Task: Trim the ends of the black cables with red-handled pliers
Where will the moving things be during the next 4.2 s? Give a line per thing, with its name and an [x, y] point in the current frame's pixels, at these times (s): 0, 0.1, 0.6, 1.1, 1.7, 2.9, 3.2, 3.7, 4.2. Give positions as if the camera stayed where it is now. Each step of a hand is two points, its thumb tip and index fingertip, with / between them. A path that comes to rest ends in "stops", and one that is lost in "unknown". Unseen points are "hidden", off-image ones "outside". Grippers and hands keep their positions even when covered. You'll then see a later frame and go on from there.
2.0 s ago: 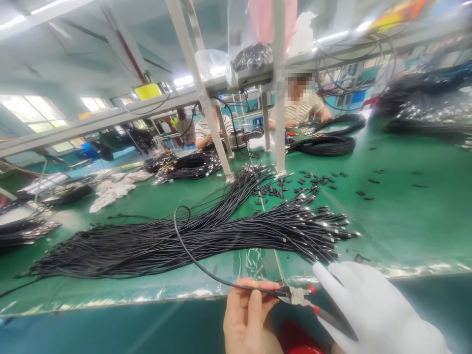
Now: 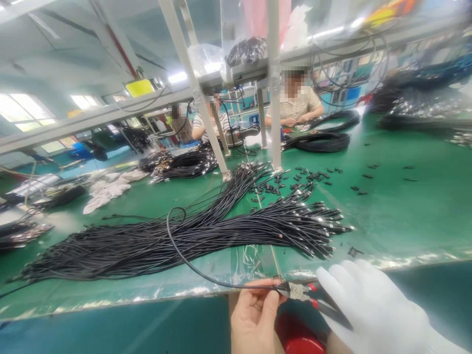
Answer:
red-handled cutting pliers: [302, 293] [303, 293] [301, 295] [309, 283] [306, 292] [328, 293] [329, 290] [340, 286] [323, 291]
single black cable with connector: [184, 260] [183, 259] [163, 288] [169, 260] [240, 249] [261, 251] [262, 249] [269, 247] [261, 246]
left hand: [282, 285]/[272, 283] [282, 285]/[272, 282] [276, 283]/[271, 285] [268, 276]/[263, 275] [282, 293]/[283, 284] [320, 299]/[312, 294] [329, 295]/[316, 293] [332, 293]/[323, 293] [320, 300]/[315, 300]
right hand: [324, 293]/[320, 279] [326, 293]/[321, 280] [326, 300]/[321, 283] [333, 287]/[321, 262] [340, 281]/[317, 255] [340, 286]/[325, 251] [346, 278]/[325, 250] [361, 265]/[336, 249] [346, 273]/[342, 272]

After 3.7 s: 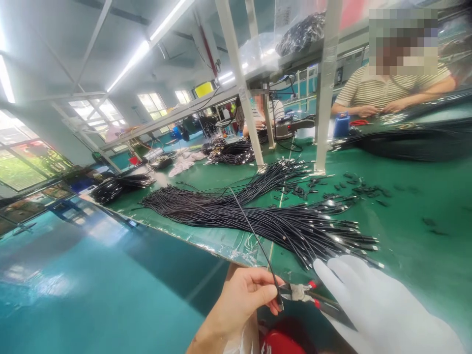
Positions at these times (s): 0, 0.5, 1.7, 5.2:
red-handled cutting pliers: [305, 294] [296, 293] [274, 282] [266, 256]
single black cable with connector: [255, 236] [249, 233] [218, 222] [204, 231]
left hand: [287, 291]/[287, 291] [275, 291]/[276, 291] [241, 261]/[245, 261] [249, 248]/[254, 243]
right hand: [338, 291]/[319, 265] [329, 293]/[323, 290] [285, 291]/[287, 271] [285, 274]/[279, 251]

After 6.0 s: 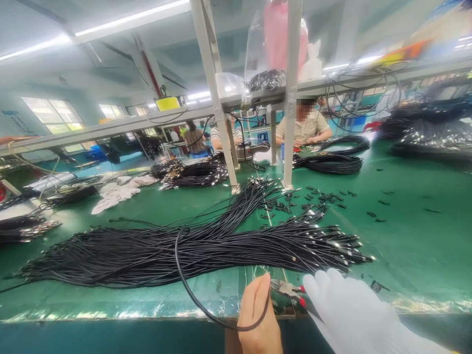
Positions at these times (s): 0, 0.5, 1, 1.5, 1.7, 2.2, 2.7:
red-handled cutting pliers: [294, 292] [301, 299] [318, 299] [311, 323] [310, 324] [312, 326] [315, 330]
single black cable with connector: [191, 293] [201, 281] [211, 269] [217, 272] [219, 271] [237, 265] [247, 269]
right hand: [333, 297]/[320, 302] [322, 300]/[327, 302] [338, 300]/[321, 277] [342, 311]/[317, 285] [344, 313]/[315, 290] [348, 309]/[319, 290] [336, 311]/[317, 293]

